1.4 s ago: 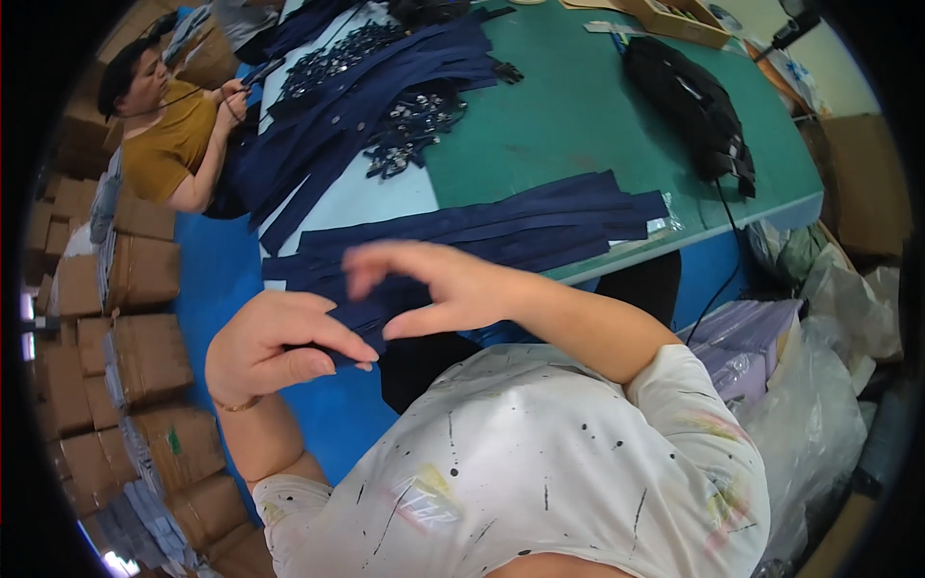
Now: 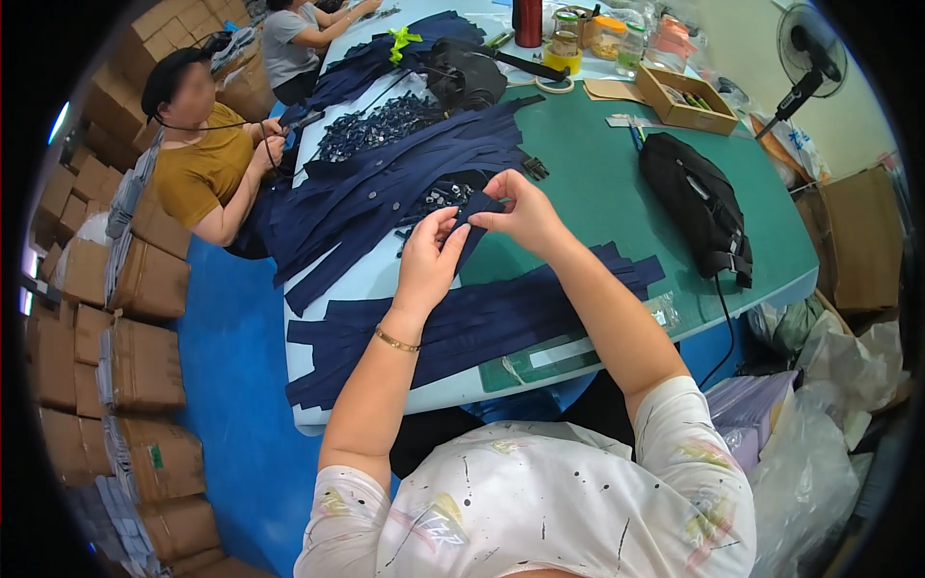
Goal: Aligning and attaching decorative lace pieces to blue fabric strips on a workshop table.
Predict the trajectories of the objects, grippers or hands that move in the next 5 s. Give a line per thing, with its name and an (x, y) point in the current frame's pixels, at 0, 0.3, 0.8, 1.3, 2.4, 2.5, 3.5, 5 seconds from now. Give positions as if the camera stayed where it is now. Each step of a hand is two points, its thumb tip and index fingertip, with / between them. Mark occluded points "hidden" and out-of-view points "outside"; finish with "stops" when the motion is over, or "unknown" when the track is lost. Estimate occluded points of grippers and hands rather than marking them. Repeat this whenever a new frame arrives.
navy blue fabric strip: (471, 224) (481, 226) (467, 243) (454, 273) (459, 250) (458, 251) (457, 255) (447, 257)
left hand: (462, 229)/(454, 212) (463, 233)/(452, 209) (459, 244)/(459, 230) (454, 274)/(448, 269) (451, 241)/(455, 231) (450, 242)/(453, 232) (446, 240)/(450, 236) (440, 234)/(434, 212)
right hand: (474, 219)/(485, 195) (483, 219)/(496, 202) (466, 244)/(474, 229) (470, 273)/(452, 262) (476, 232)/(469, 218) (473, 231)/(466, 217) (460, 218)/(449, 215) (452, 231)/(465, 223)

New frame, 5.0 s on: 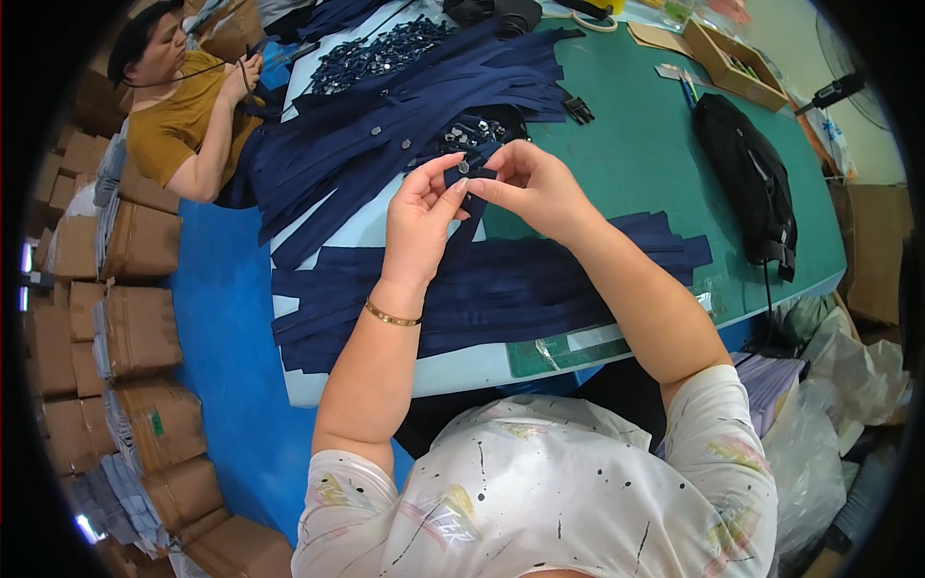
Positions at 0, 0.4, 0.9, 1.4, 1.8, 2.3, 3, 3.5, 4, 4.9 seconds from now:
small metal ornament with navy loop: (464, 168) (456, 169) (463, 176) (459, 171) (467, 181) (473, 189) (478, 180) (481, 183) (483, 182) (476, 174)
left hand: (463, 183)/(456, 155) (452, 182)/(454, 159) (451, 187)/(460, 162) (448, 184)/(452, 159) (457, 192)/(464, 168) (465, 198)/(478, 177) (469, 190)/(471, 189) (475, 194)/(477, 189) stops
right hand: (479, 180)/(494, 170) (475, 176)/(476, 168) (482, 182)/(486, 184) (477, 178)/(478, 176) (481, 193)/(483, 195) (488, 196)/(495, 196) (487, 192)/(472, 170) (491, 192)/(480, 175) (493, 192)/(483, 175) (487, 184)/(477, 164)

